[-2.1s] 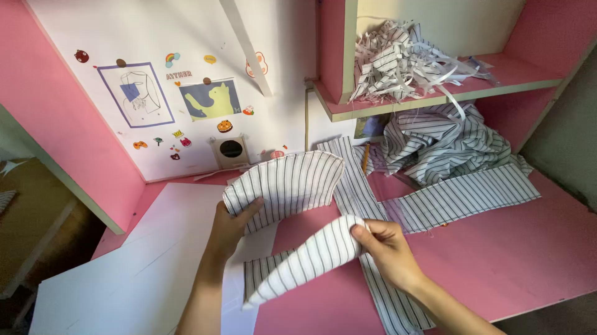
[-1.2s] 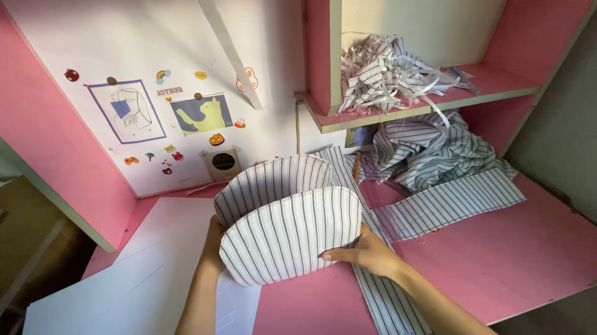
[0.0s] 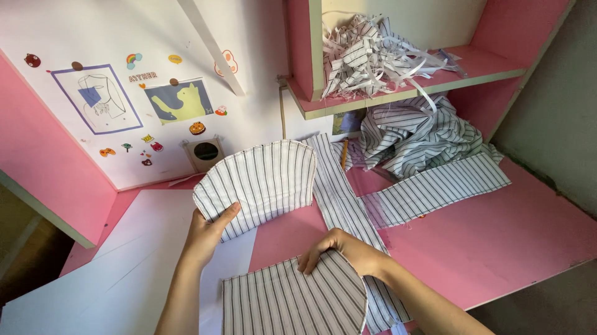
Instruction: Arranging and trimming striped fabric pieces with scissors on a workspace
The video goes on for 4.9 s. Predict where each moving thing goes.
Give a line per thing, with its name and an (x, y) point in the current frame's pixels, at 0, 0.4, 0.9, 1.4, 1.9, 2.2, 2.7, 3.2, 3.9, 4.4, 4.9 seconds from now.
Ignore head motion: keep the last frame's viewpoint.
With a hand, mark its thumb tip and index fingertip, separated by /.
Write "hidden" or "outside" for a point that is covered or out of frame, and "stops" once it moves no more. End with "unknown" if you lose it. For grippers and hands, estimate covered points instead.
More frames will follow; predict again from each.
arched striped fabric panel: (260, 185) (253, 160) (249, 191) (258, 211) stops
arched striped fabric panel: (293, 299) (263, 225) (295, 244) (504, 159) (513, 158) (511, 155) (516, 161) (528, 157) (382, 174) (416, 164) (418, 188)
rectangular striped fabric strip: (438, 189) (438, 189) (438, 189) (438, 189) (441, 196) (447, 195) (462, 209) (462, 229) (351, 261) (354, 259) (347, 262)
left hand: (237, 206)/(236, 195) (238, 201)/(224, 216) (237, 195)/(217, 216) (328, 215)/(330, 200) (390, 224)/(414, 215) (400, 232)/(401, 195) (409, 231)/(388, 195) (367, 208)/(375, 209) (310, 245)/(303, 244) (319, 252)/(321, 221) (318, 255)/(310, 220)
right hand: (309, 272)/(306, 274) (307, 254)/(303, 246) (325, 249)/(320, 232) (488, 201)/(492, 191) (500, 208)/(497, 204) (497, 206)/(532, 233) (505, 211)/(501, 205) (509, 210)/(505, 203) (390, 224)/(392, 215) (417, 214)/(421, 205) (369, 262)/(366, 254)

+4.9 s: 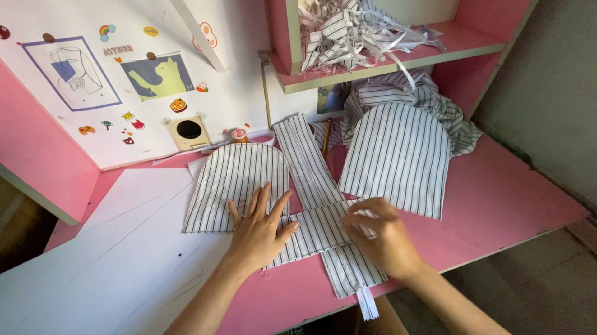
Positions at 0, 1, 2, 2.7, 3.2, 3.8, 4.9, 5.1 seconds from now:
rectangular striped fabric strip: (322, 229) (322, 229) (322, 229) (322, 229) (322, 229) (322, 231) (287, 236) (309, 236)
left hand: (297, 223)/(290, 191) (291, 221)/(287, 198) (291, 227)/(286, 201) (290, 230)/(288, 205) (291, 232)/(289, 207) (293, 251)/(304, 229) (331, 271)/(329, 252) (306, 259)/(309, 240)
right hand: (344, 227)/(341, 220) outside outside (269, 271)/(270, 273) outside (383, 230)/(377, 200) (321, 255)/(327, 213) (317, 253)/(329, 213)

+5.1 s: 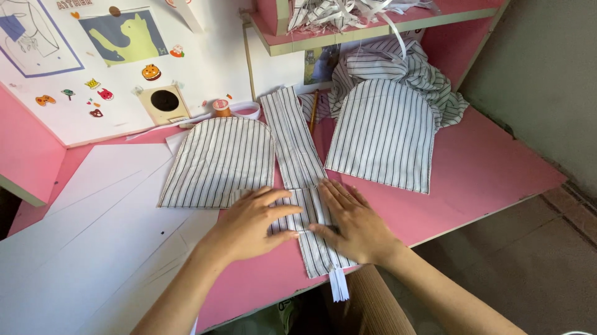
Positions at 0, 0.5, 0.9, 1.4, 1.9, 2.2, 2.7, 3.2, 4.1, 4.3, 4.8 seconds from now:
rectangular striped fabric strip: (300, 209) (291, 209) (278, 216) (279, 214) (276, 214) (276, 216) (280, 216) (278, 212) stops
left hand: (297, 233)/(300, 214) (258, 235)/(264, 211) (347, 230)/(343, 229) (346, 220)/(346, 230) (362, 220)/(358, 219) (355, 223)/(359, 217) (352, 216)/(356, 219) (360, 217)/(357, 218) (354, 216)/(349, 215) (349, 223)/(345, 225) (338, 219)/(341, 224)
right hand: (309, 227)/(319, 187) (371, 213)/(351, 204) (383, 223)/(374, 215) (384, 218)/(378, 212) (385, 213)/(373, 206) (385, 212)/(373, 205) (383, 214)/(372, 208) (379, 209)/(372, 206) (364, 215)/(356, 214) (367, 218)/(360, 218) (351, 226)/(347, 221)

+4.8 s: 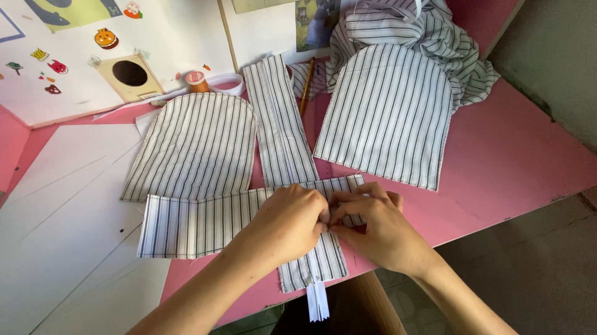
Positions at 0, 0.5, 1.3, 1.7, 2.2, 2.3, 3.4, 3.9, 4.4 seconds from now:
rectangular striped fabric strip: (244, 214) (245, 208) (241, 207) (245, 204) (256, 202) (255, 200) (262, 208) (251, 216) (251, 207)
left hand: (317, 227)/(321, 233) (305, 238)/(305, 235) (297, 235)/(305, 239) (292, 233)/(298, 236) (275, 241)/(274, 244) (274, 241)/(271, 243) (259, 244)/(257, 231) (235, 248)/(232, 253) (226, 244)/(229, 243)
right hand: (334, 235)/(330, 227) (331, 234)/(328, 229) (314, 230)/(313, 232) (314, 229)/(314, 231) (310, 233)/(317, 237) (310, 233)/(318, 239) (265, 245)/(273, 230) (263, 246)/(274, 227) (263, 242)/(261, 239)

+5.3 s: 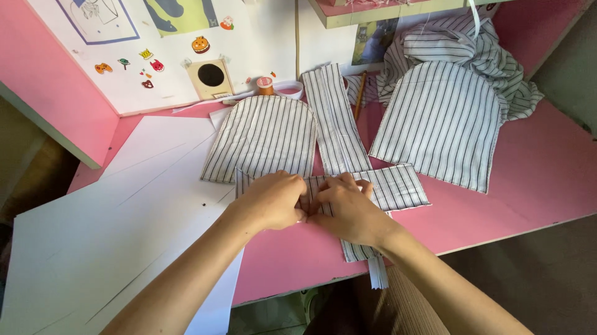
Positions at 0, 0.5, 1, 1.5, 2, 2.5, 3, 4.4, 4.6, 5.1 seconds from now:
rectangular striped fabric strip: (322, 189) (321, 197) (328, 195) (326, 202) (329, 197) (330, 196) (332, 197) (323, 194) stops
left hand: (301, 215)/(297, 214) (295, 231)/(291, 239) (286, 222)/(284, 228) (279, 232)/(278, 234) (269, 227)/(265, 234) (264, 231)/(265, 236) (257, 233)/(261, 238) (223, 242)/(227, 244) (220, 241)/(224, 246) (232, 231)/(222, 226)
right hand: (315, 222)/(317, 221) (323, 224)/(322, 229) (311, 228)/(312, 226) (307, 231)/(310, 232) (297, 231)/(299, 232) (288, 234)/(290, 232) (281, 231)/(280, 231) (255, 230)/(251, 233) (256, 229)/(255, 234) (253, 225)/(259, 224)

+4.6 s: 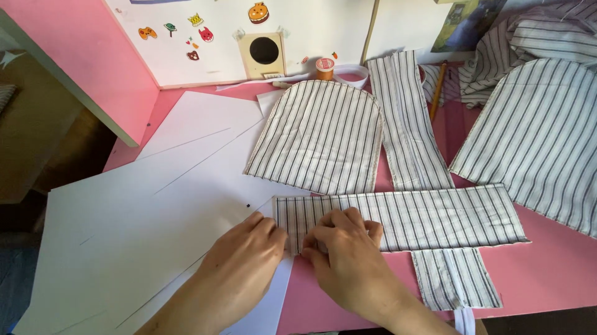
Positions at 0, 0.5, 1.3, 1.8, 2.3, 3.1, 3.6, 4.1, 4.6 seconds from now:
rectangular striped fabric strip: (396, 221) (399, 222) (396, 231) (392, 220) (416, 232) (379, 216) (394, 222) (406, 218) (406, 232)
left hand: (264, 257)/(268, 262) (281, 250)/(271, 245) (305, 269)/(307, 247) (367, 263)/(353, 246) (411, 283)/(384, 257) (455, 253)/(436, 243) (450, 243)/(429, 235) (467, 253)/(460, 232) (461, 238)/(444, 218)
right hand: (309, 251)/(307, 256) (311, 251)/(318, 250) (399, 278)/(402, 254) (390, 257)/(399, 237) (448, 287)/(447, 247) (454, 254)/(461, 234) (493, 249)/(494, 230) (546, 203)/(552, 191) outside

